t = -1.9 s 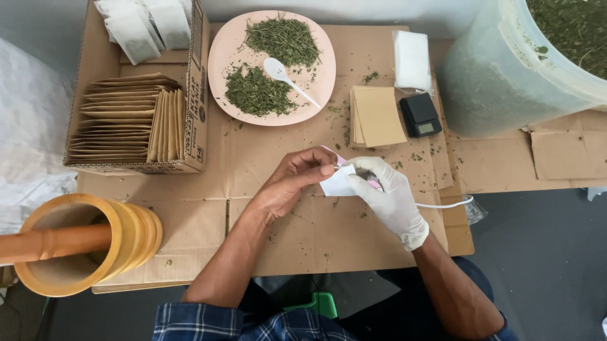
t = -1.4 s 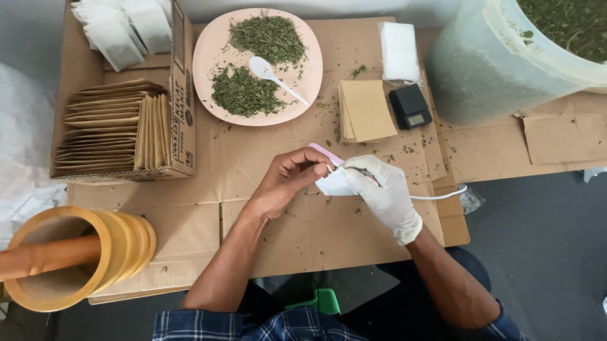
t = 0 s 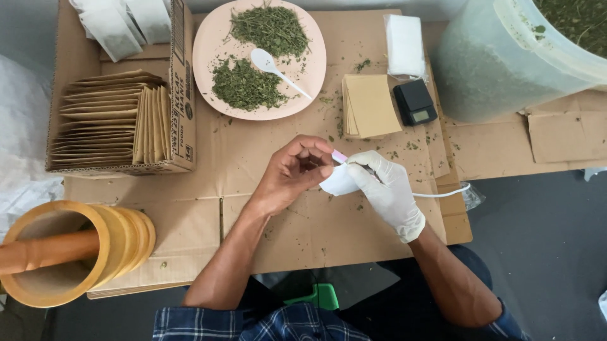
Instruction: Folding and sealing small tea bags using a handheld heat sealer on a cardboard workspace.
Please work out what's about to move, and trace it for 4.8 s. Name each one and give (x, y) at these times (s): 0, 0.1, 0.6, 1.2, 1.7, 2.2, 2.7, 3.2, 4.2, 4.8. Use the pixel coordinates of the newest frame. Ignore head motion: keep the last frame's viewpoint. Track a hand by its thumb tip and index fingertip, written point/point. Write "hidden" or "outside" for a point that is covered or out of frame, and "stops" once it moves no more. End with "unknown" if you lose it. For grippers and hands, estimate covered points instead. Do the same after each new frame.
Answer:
white tea bag with string: (339, 182) (337, 182) (334, 182) (373, 189) (347, 186) (333, 188) (335, 184) (339, 179) (337, 193) (336, 204)
left hand: (332, 174)/(333, 150) (331, 172)/(333, 155) (326, 170)/(317, 163) (338, 174)/(349, 144) (339, 175)/(336, 171) (342, 187)/(340, 179) (343, 183)/(345, 180) (338, 180)/(351, 177) (344, 186)/(345, 193) (346, 194)/(347, 202)
right hand: (353, 168)/(348, 167) (355, 169)/(349, 168) (352, 170)/(346, 174) (375, 154)/(360, 163) (360, 144)/(359, 141) (348, 176)/(344, 171) (358, 167)/(354, 164) (362, 168)/(352, 178) (352, 179)/(346, 181) (347, 182)/(346, 190)

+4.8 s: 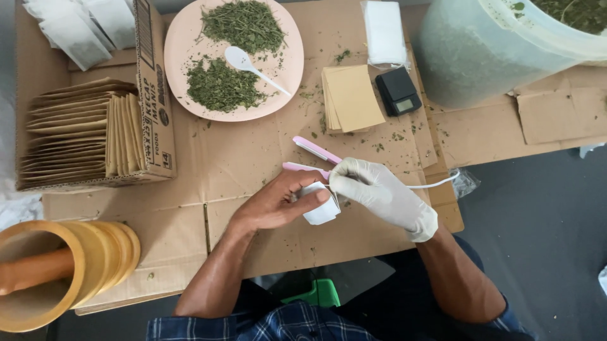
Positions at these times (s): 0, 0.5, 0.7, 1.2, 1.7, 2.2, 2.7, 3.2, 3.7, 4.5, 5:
white tea bag with string: (320, 205) (321, 202) (319, 201) (320, 200) (322, 190) (323, 197) (322, 198) (323, 197) (323, 199) (317, 177) (310, 171)
left hand: (328, 194)/(330, 202) (330, 194)/(333, 201) (325, 188)/(326, 203) (321, 176)/(322, 198) (314, 170)/(322, 184) (319, 177)/(317, 193) (318, 176)/(321, 195) (318, 175)/(321, 194) (320, 175)/(323, 195) (307, 157)/(319, 171) (292, 153)/(304, 161)
right hand: (330, 181)/(330, 189) (329, 191)/(330, 189) (328, 190)/(332, 191) (331, 185)/(335, 189) (342, 165)/(331, 189) (327, 185)/(329, 193) (329, 184)/(331, 196) (333, 183)/(334, 197) (332, 184)/(337, 199) (327, 174)/(327, 140) (330, 172)/(332, 183)

